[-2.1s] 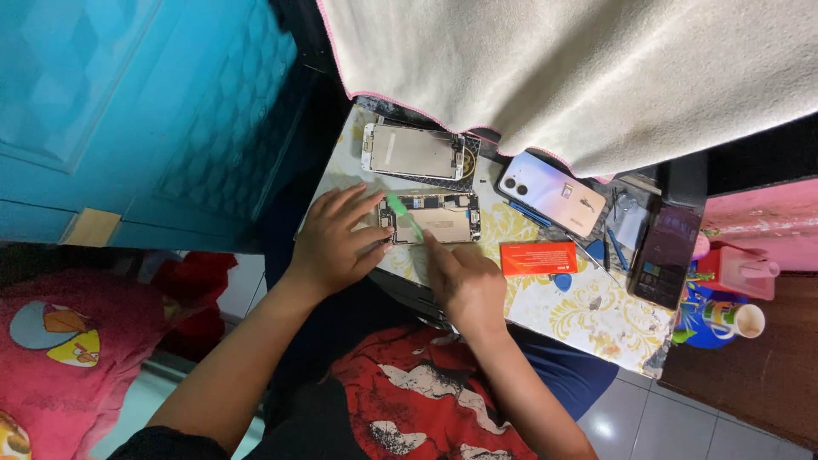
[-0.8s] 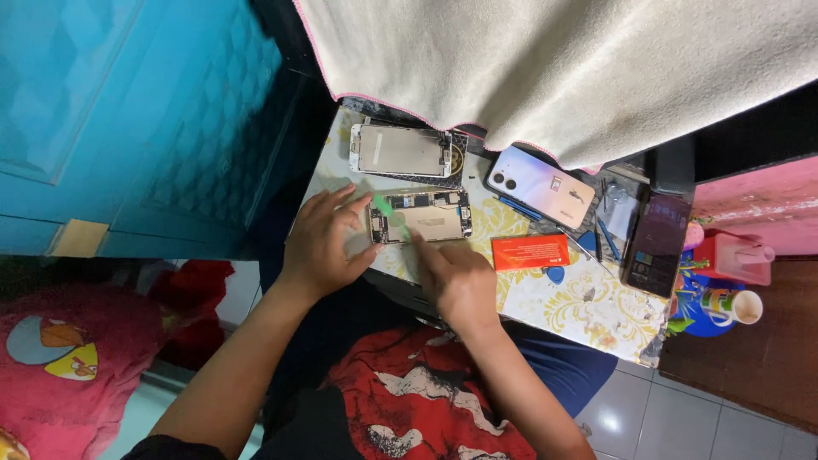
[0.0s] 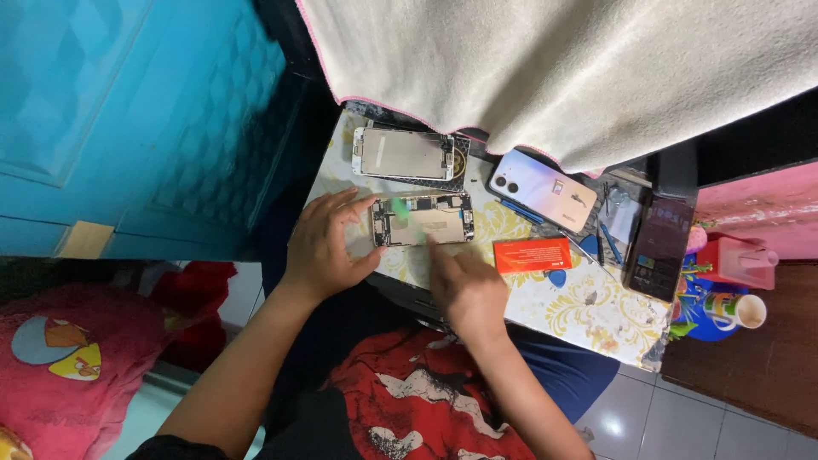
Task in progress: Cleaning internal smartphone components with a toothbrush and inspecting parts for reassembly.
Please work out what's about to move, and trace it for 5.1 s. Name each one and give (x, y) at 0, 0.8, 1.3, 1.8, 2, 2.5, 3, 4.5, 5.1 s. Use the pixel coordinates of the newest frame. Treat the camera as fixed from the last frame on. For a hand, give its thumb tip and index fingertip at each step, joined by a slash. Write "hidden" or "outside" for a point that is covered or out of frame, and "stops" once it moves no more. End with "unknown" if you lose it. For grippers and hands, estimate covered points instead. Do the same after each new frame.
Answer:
green toothbrush: (415, 227) (568, 286) (604, 274) (598, 224) (598, 224) (598, 224) (598, 224) (598, 224) (608, 273)
opened phone chassis: (422, 220) (455, 219) (460, 214) (461, 223) stops
red and white phone battery: (532, 256) (532, 256) (532, 256) (532, 256) (524, 249) (526, 237) (464, 275) (441, 245) (424, 224)
left hand: (386, 247)/(359, 223) (399, 241)/(395, 226) (453, 252)/(454, 239) (386, 235)/(369, 198) (388, 236)/(366, 188) (396, 235)/(377, 192) (467, 264)/(464, 271) (431, 232)/(448, 235) (410, 237)/(414, 226)
right hand: (438, 257)/(429, 245) (574, 313)/(580, 301) (596, 310)/(605, 289) (540, 271)/(536, 247) (532, 265)/(523, 236) (526, 245)/(523, 245) (474, 286)/(471, 294) (526, 285)/(526, 274) (606, 301)/(614, 293)

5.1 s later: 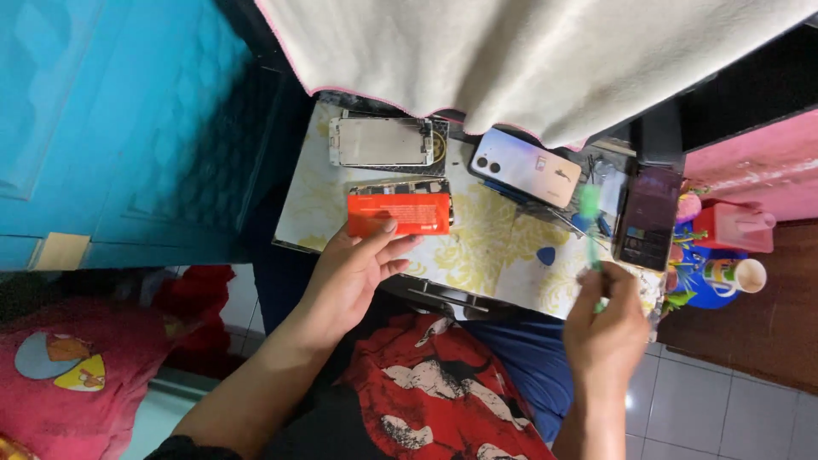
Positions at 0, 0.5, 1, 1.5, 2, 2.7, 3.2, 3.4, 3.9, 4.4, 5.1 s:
green toothbrush: (593, 249) (434, 249) (444, 244) (442, 249) (430, 259) (448, 264) (441, 257) (438, 258) (528, 259) (529, 253) (559, 279)
red and white phone battery: (399, 215) (394, 199) (394, 202) (392, 201) (394, 202) (394, 199) (400, 203) (401, 205) (363, 193) (379, 208) (421, 210)
left hand: (387, 229)/(392, 217) (398, 206)/(387, 208) (399, 208)/(385, 209) (397, 205)/(383, 206) (395, 205)/(384, 208) (384, 207)/(391, 204) (389, 212)/(393, 211) (391, 214)/(395, 210) (359, 195)/(354, 198) (376, 220)/(365, 207) (352, 234)/(352, 189)
right hand: (593, 277)/(601, 269) (463, 269)/(450, 247) (469, 265)/(462, 248) (470, 270)/(465, 258) (454, 279)/(452, 270) (470, 289)/(472, 268) (465, 281)/(463, 258) (464, 280)/(462, 263) (544, 286)/(551, 279) (527, 266)/(526, 263) (451, 215)/(449, 222)

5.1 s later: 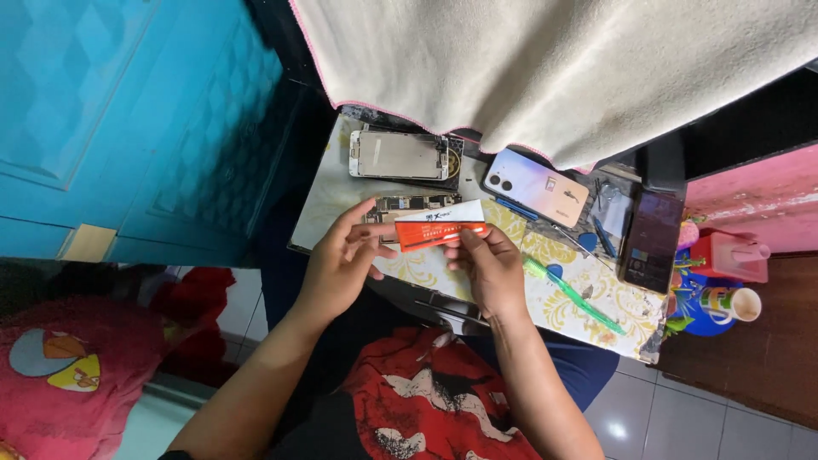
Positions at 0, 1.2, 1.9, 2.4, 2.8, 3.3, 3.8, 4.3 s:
opened phone chassis: (412, 210) (405, 219) (405, 223) (408, 226) (413, 230) (416, 228) (418, 228) (423, 227)
red and white phone battery: (440, 225) (427, 229) (416, 230) stops
left hand: (372, 244)/(374, 201) (396, 256)/(388, 195) (397, 252)/(394, 209) (410, 249)/(408, 215) (409, 252)/(408, 216) (402, 249)/(408, 219) (405, 249)/(410, 225) (404, 243)/(413, 207)
right hand: (466, 231)/(463, 238) (461, 225)/(461, 231) (445, 227)/(450, 232) (467, 227)/(448, 230) (470, 239)/(449, 232) (473, 234)/(451, 228) (474, 241)/(469, 198) (439, 244)/(452, 218)

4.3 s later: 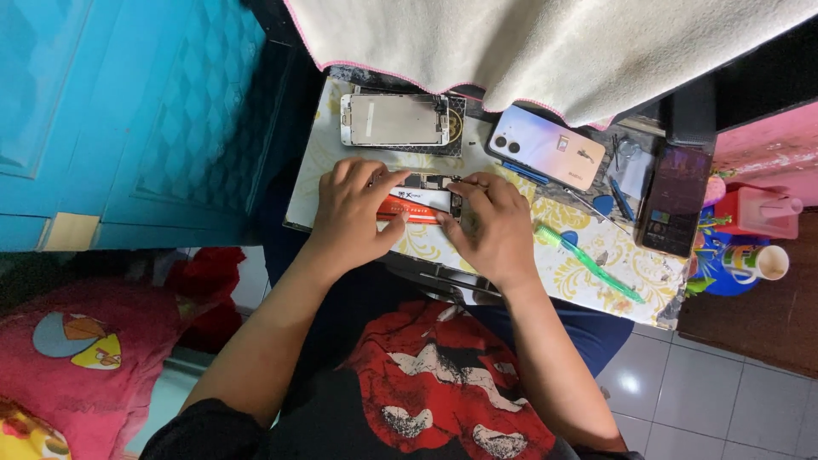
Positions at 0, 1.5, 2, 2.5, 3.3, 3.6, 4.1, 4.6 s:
opened phone chassis: (415, 197) (413, 167) (415, 173) (411, 175) (414, 169) (422, 202) (429, 214) (435, 218)
red and white phone battery: (413, 204) (403, 177) (402, 177) (399, 179) (401, 170) (414, 197) (422, 214) (427, 218)
left hand: (401, 215)/(409, 175) (403, 181)/(396, 172) (440, 196)/(415, 175) (436, 195)/(410, 168) (436, 190)/(411, 166) (430, 191)/(418, 190) (423, 197)/(413, 220) (427, 199)/(416, 225)
right hand: (438, 215)/(450, 186) (433, 194)/(451, 182) (426, 209)/(440, 195) (423, 211)/(435, 197) (416, 211)/(432, 202) (459, 196)/(446, 195) (457, 182)/(452, 205) (465, 184)/(454, 201)

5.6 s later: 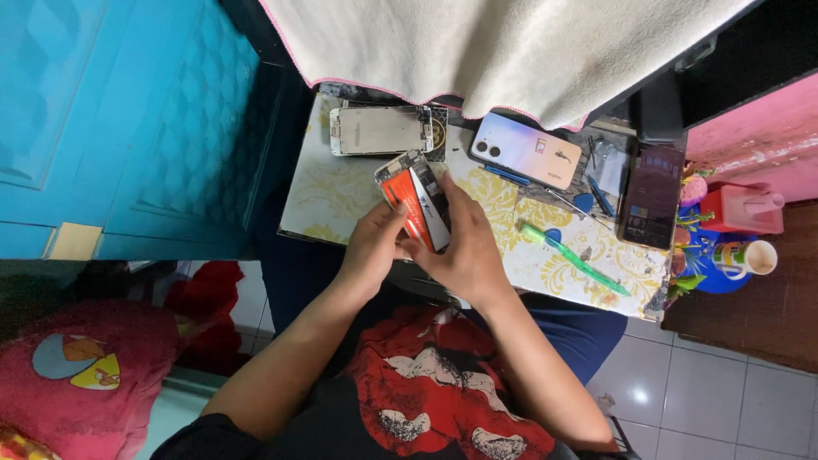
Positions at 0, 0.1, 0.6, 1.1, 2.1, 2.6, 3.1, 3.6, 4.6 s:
green toothbrush: (573, 258) (573, 258) (573, 258) (573, 258) (509, 241) (486, 228) (460, 194) (440, 160) (482, 109)
opened phone chassis: (417, 202) (422, 206) (442, 214) (442, 206) (459, 207) stops
red and white phone battery: (415, 210) (420, 214) (440, 221) (441, 216) (452, 212) stops
white phone screen assembly: (381, 130) (381, 130) (381, 130) (402, 123) (474, 255) (482, 246) (480, 199) (443, 147) (490, 106)
left hand: (402, 205)/(413, 214) (413, 213)/(419, 218) (363, 162)/(334, 85) (400, 158)/(405, 107) (445, 309)/(460, 232) (439, 283)/(472, 233) (418, 235)/(436, 197) (366, 201)/(364, 183) (455, 183)/(452, 148)
right hand: (404, 248)/(448, 174) (417, 250)/(452, 172) (440, 251)/(471, 177) (432, 245)/(460, 184) (489, 262)/(487, 242) (446, 246)/(452, 227) (435, 220)/(443, 210) (419, 185)/(433, 169) (463, 144)/(461, 153)

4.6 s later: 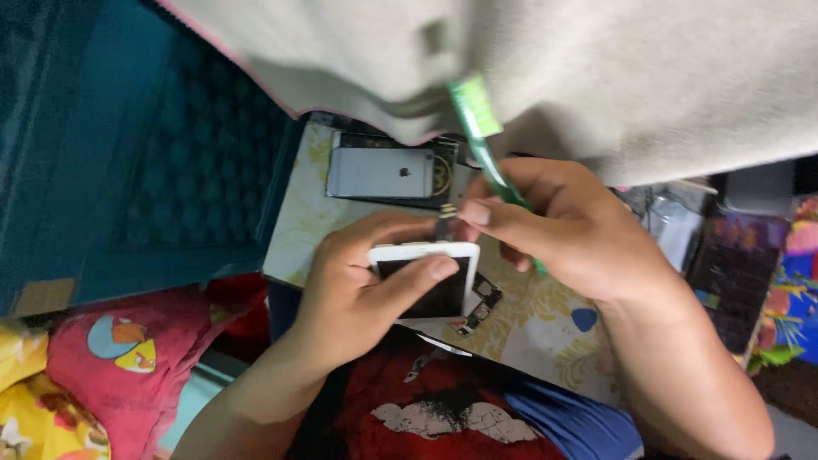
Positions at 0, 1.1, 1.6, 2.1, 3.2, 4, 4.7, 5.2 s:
green toothbrush: (496, 176) (469, 201) (463, 203) (460, 202) (460, 208) (454, 205) (460, 353) (459, 361)
white phone screen assembly: (424, 279) (393, 282) (397, 283) (394, 282) (387, 279) (391, 283) (389, 240) (425, 215)
left hand: (448, 274)/(448, 230) (424, 296)/(413, 254) (425, 299)/(415, 251) (422, 294)/(410, 252) (409, 294)/(397, 248) (414, 292)/(409, 249) (406, 312)/(397, 280) (411, 359)/(402, 338)
right hand: (469, 219)/(469, 226) (448, 262)/(438, 246) (433, 259)/(435, 258) (430, 255)/(432, 259) (429, 261)/(429, 256) (423, 257)/(425, 250) (433, 296)/(445, 303) (445, 293)/(470, 316)

